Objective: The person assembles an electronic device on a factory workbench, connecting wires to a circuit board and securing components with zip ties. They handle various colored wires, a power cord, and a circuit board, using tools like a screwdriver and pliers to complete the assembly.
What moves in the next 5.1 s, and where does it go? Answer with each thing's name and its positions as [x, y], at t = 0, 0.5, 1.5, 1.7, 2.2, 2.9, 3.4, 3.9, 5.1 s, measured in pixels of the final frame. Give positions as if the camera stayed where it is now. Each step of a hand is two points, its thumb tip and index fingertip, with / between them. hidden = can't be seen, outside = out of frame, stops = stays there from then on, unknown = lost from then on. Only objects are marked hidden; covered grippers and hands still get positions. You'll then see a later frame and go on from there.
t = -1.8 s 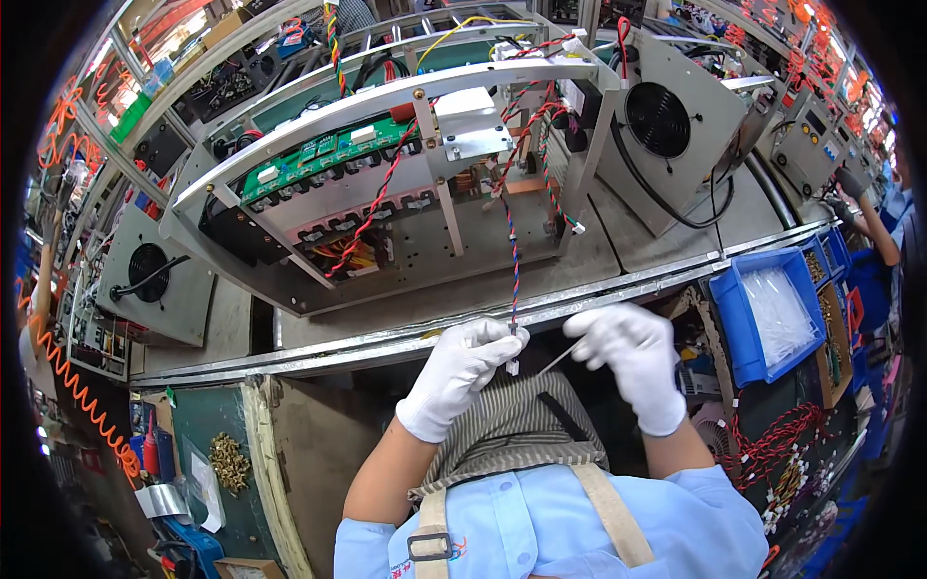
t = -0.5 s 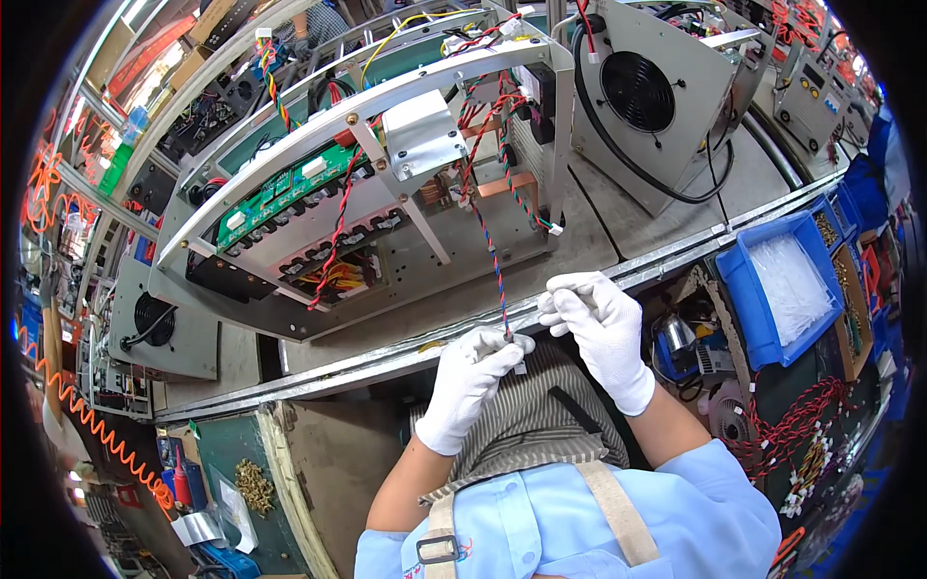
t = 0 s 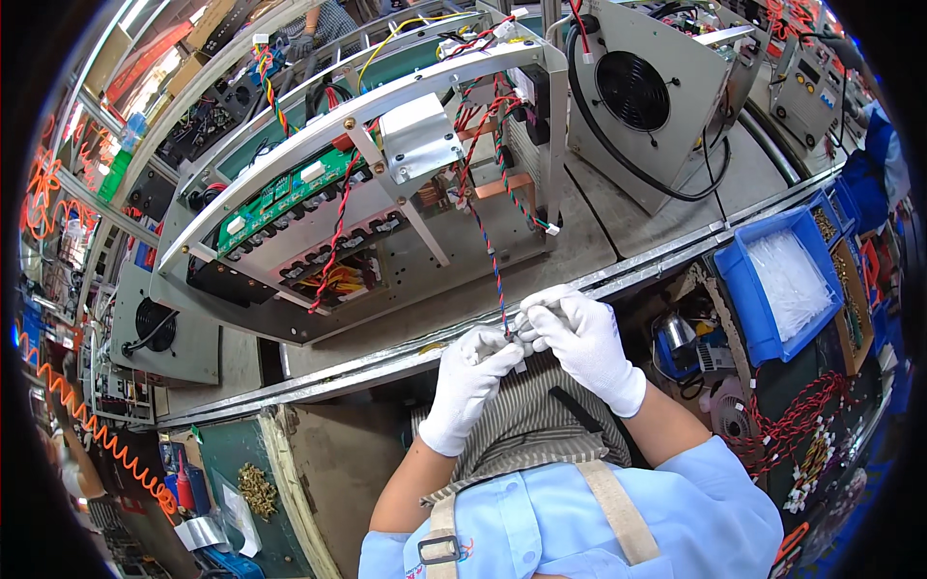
white zip tie: [519, 330] [520, 328] [511, 329] [510, 328] [544, 288] [540, 278] [515, 273] [510, 286] hidden
left hand: [519, 346]/[510, 347] [524, 348]/[509, 347] [522, 342]/[503, 348] [522, 344]/[504, 349] [520, 342]/[494, 330] [516, 339]/[486, 309] [501, 338]/[488, 308] [501, 340]/[490, 319] [522, 330]/[520, 345]
right hand: [534, 313]/[526, 308] [535, 313]/[527, 308] [528, 326]/[527, 311] [524, 326]/[523, 314] [516, 313]/[509, 308] [509, 316]/[503, 316] [505, 327]/[503, 313] [509, 324]/[503, 297] [521, 317]/[507, 301]

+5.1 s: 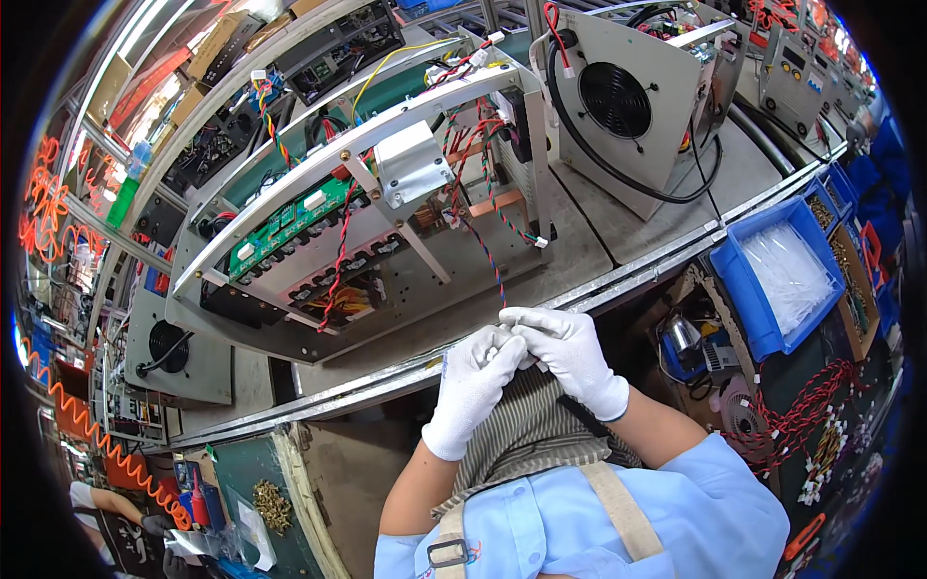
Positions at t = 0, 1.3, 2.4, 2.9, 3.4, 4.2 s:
red and blue twisted wire: [495, 269] [464, 280] [454, 310] stops
red and black twisted wire: [342, 253] [342, 253] [342, 253] [342, 253] [344, 257] [291, 241]
bunch of white zip ties: hidden hidden hidden [442, 407] [337, 364] [295, 328]
left hand: [520, 340]/[520, 354] [529, 351]/[524, 350] [488, 412]/[508, 405] [444, 403]/[465, 388] [314, 341]/[331, 332] [258, 307]/[264, 289]
right hand: [519, 328]/[505, 314] [514, 354]/[503, 334] [472, 404]/[462, 394] [460, 366]/[451, 362] [326, 298]/[325, 294] [297, 182]/[300, 178]

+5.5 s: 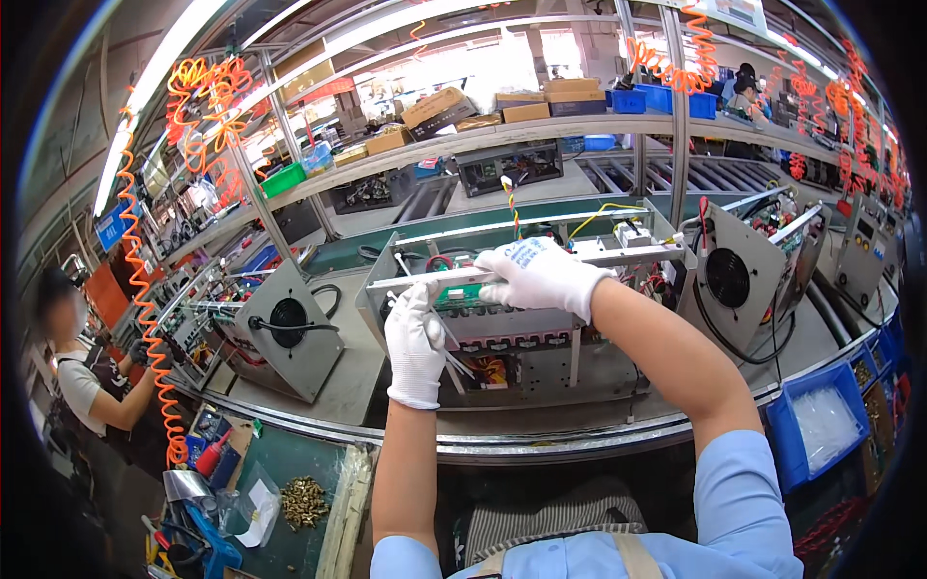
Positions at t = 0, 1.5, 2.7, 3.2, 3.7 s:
red and black twisted wire: [463, 282] [423, 298] [427, 294] [460, 280] [429, 293]
white zip tie: hidden [433, 308] [466, 287] [475, 273] [475, 281]
bunch of white zip ties: [440, 345] [383, 359] [469, 366] [452, 354] hidden
left hand: [418, 289]/[432, 283] [414, 331]/[415, 320] [476, 292]/[486, 292] [462, 285]/[471, 275] [475, 292]/[482, 295]
right hand: [490, 295]/[486, 268] [477, 277]/[487, 279] [477, 273]/[477, 260] [479, 278]/[466, 270] [483, 276]/[469, 268]

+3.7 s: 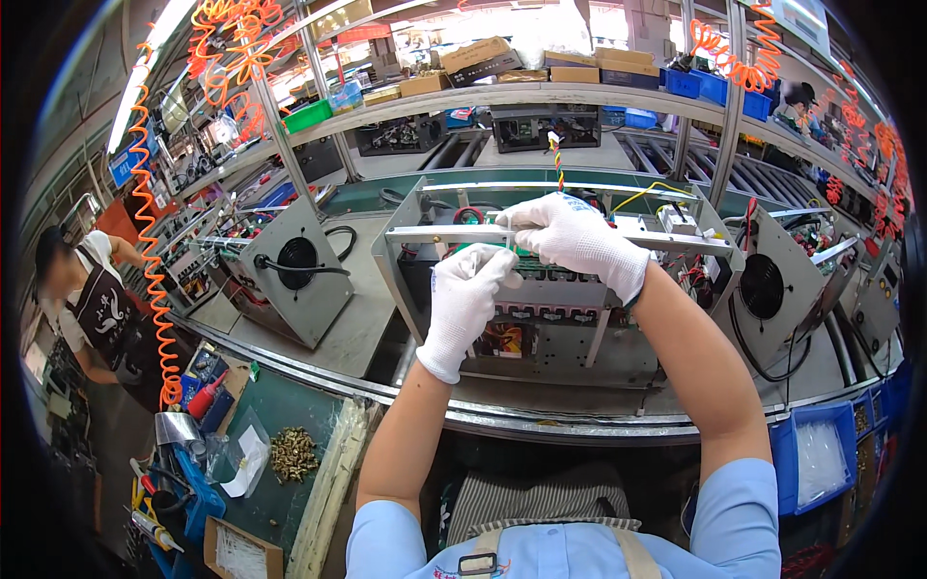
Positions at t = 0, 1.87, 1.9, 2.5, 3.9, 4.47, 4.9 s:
red and black twisted wire: [455, 249] [444, 268] [444, 268] [444, 268] [439, 278] [440, 277] [446, 274]
white zip tie: [510, 243] [499, 267] stops
white zip tie: hidden [497, 369] [495, 369] [517, 347] [470, 339] [466, 337] [459, 340]
left hand: [507, 254]/[514, 260] [492, 376]/[495, 368] [491, 373]/[494, 366] [451, 337]/[453, 336] [466, 347]/[468, 332] [469, 344]/[468, 338] [457, 335]/[445, 330]
right hand: [517, 238]/[502, 228] [520, 368]/[511, 348] [521, 372]/[511, 356] [565, 359]/[558, 349] [482, 339]/[478, 333] [479, 348]/[478, 339] [465, 374]/[460, 366]

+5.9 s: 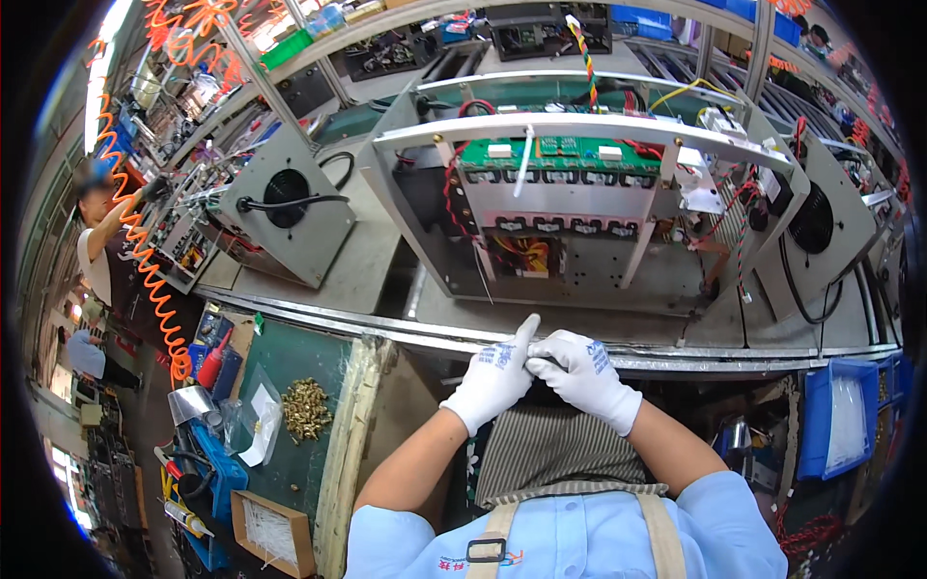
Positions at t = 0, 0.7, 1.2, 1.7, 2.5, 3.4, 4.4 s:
bunch of white zip ties: hidden hidden [397, 245] [444, 277] hidden hidden hidden
left hand: [526, 362]/[526, 318] [521, 342]/[518, 321] [401, 254]/[407, 254] [447, 282]/[453, 280] [604, 401]/[611, 395] [606, 354]/[613, 308] [371, 134]/[332, 111]
right hand: [533, 368]/[530, 350] [571, 341]/[562, 333] [752, 283]/[767, 258] [717, 313]/[715, 300] [596, 404]/[604, 343] [588, 396]/[602, 350] [843, 201]/[844, 168]

